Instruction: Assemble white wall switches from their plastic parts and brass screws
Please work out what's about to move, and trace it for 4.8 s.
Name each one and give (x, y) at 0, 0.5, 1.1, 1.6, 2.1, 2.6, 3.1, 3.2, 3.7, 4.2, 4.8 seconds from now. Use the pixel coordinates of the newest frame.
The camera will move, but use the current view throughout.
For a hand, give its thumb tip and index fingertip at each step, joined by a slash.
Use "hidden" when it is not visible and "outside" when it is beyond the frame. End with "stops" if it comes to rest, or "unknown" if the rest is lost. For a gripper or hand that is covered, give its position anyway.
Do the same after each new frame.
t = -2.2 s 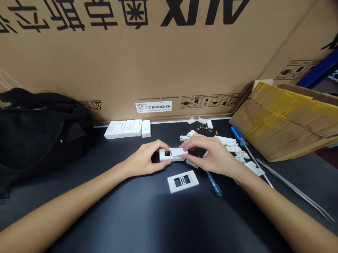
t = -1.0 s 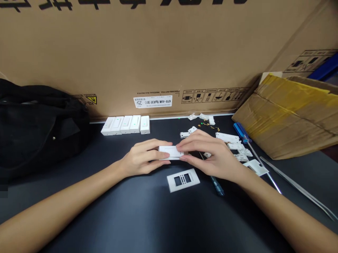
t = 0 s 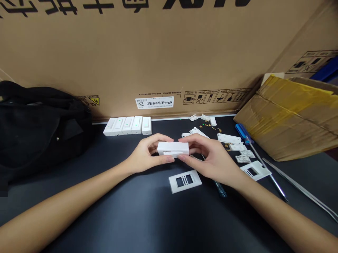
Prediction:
white switch housing: (173, 148) (171, 152) (166, 142) stops
white rocker cover: (173, 153) (172, 158) (166, 141) (167, 140) (165, 141) (168, 139) (167, 138) stops
tiny green indicator insert: hidden hidden (186, 144) (186, 144) (185, 146) (184, 148) (179, 138) (178, 137) (177, 139) stops
left hand: (173, 162)/(172, 144) (173, 164)/(173, 153) (167, 148)/(164, 136) (167, 147)/(156, 138) (168, 149)/(169, 132) (168, 149)/(171, 131) (171, 156)/(172, 132) (170, 159)/(173, 133) (171, 161)/(171, 140) (170, 156)/(167, 143) (171, 154)/(166, 143)
right hand: (180, 156)/(178, 144) (176, 159)/(176, 152) (194, 142)/(189, 142) (188, 145)/(182, 143) (182, 150)/(178, 151) (188, 148)/(187, 152) (181, 139)/(180, 140) (180, 139)/(180, 140) (177, 141)/(176, 141) stops

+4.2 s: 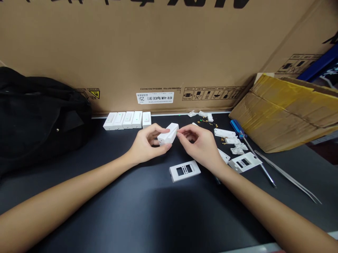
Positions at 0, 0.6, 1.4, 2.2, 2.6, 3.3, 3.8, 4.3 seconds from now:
white switch housing: (168, 134) (168, 134) (169, 135) (166, 140) (166, 141) (165, 144) (165, 142) (176, 144)
white rocker cover: (167, 131) (167, 132) (169, 132) (166, 137) (166, 138) (165, 144) (165, 140) (175, 142)
tiny green indicator insert: (177, 131) (177, 132) hidden hidden hidden (171, 145) (170, 141) hidden
left hand: (172, 146)/(168, 135) (173, 144)/(167, 135) (171, 144)/(165, 135) (172, 142)/(166, 135) (174, 143)/(166, 137) (172, 146)/(166, 138) (169, 143)/(164, 137) (172, 148)/(175, 138)
right hand: (178, 135)/(177, 134) (177, 134)/(177, 134) (176, 136)/(182, 130) (174, 144)/(180, 134) (175, 147)/(179, 137) (181, 138)/(179, 140) (191, 141)/(187, 146) (182, 144)/(179, 136)

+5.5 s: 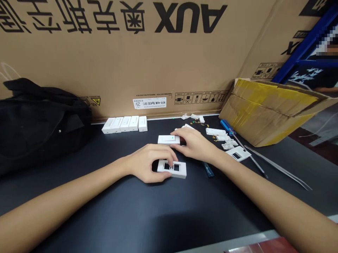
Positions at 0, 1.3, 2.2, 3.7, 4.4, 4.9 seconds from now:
white switch housing: (169, 141) (163, 133) (164, 135) (175, 155) (168, 139) (166, 137)
white rocker cover: (168, 138) (163, 130) (164, 133) (175, 152) (168, 137) (165, 135)
white slotted switch frame: (172, 168) (173, 169) (173, 169) (172, 137) (159, 129) (158, 128)
tiny green indicator insert: hidden hidden hidden (180, 153) (171, 135) (169, 133)
left hand: (168, 175)/(173, 171) (166, 149)/(170, 148) (161, 134)/(159, 135) (169, 161)/(171, 154) (164, 146)/(164, 138) (178, 171)/(185, 160)
right hand: (173, 145)/(170, 137) (199, 127)/(194, 123) (207, 123)/(211, 124) (192, 150)/(188, 147) (193, 158)/(190, 151) (193, 160)/(191, 156)

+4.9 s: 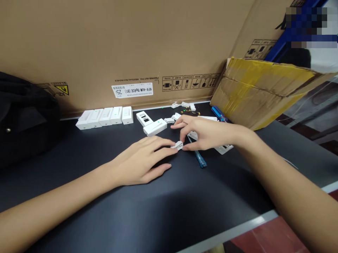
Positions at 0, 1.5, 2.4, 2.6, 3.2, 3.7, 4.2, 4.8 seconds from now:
small white terminal base: (177, 146) (171, 157) (166, 155) stops
small brass contact: hidden hidden (171, 144) (170, 146) (171, 147) (171, 148) (168, 155) (167, 155)
left hand: (168, 165)/(176, 152) (164, 162)/(169, 161) (163, 162)/(160, 159) (162, 163)/(161, 159) (156, 158)/(168, 158) (163, 162)/(160, 159) (166, 165)/(164, 159) (165, 164)/(166, 161)
right hand: (184, 151)/(182, 147) (205, 119)/(196, 119) (174, 142)/(173, 144) (173, 145)/(172, 147) (176, 146)/(172, 147) (178, 147)/(177, 151) (176, 154)/(174, 157) (178, 152)/(173, 159)

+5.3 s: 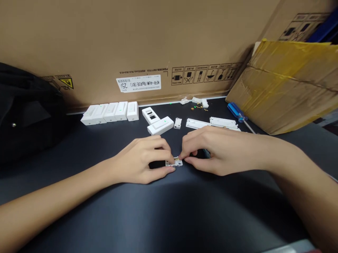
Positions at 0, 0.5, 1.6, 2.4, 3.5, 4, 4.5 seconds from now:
small brass contact: hidden (224, 129) (222, 132) (191, 147) (175, 158) (173, 159) hidden
left hand: (172, 168)/(174, 166) (164, 155)/(180, 155) (166, 164)/(167, 165) (167, 166)/(166, 165) (171, 168)/(170, 163) (171, 168)/(174, 165) (171, 165)/(177, 162)

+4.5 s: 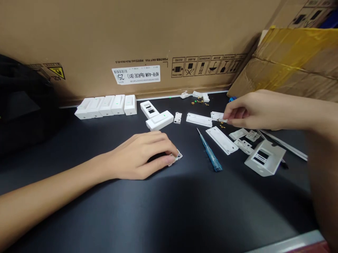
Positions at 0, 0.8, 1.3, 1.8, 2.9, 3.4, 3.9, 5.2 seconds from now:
small white terminal base: (176, 157) (168, 161) (165, 168) (173, 168) (175, 167) (175, 166) (176, 166) (178, 165)
small brass contact: (168, 161) (167, 166) (168, 172) (177, 166) (179, 165) (180, 164) stops
small brass contact: hidden hidden (163, 162) (168, 169) (170, 170) (171, 170) (171, 170) (175, 172)
left hand: (172, 160)/(178, 157) (168, 154)/(170, 156) (155, 161)/(174, 164) (164, 171)/(168, 165) (169, 175)/(167, 165) (170, 174)/(168, 165) (170, 174)/(168, 165) (170, 170)/(186, 160)

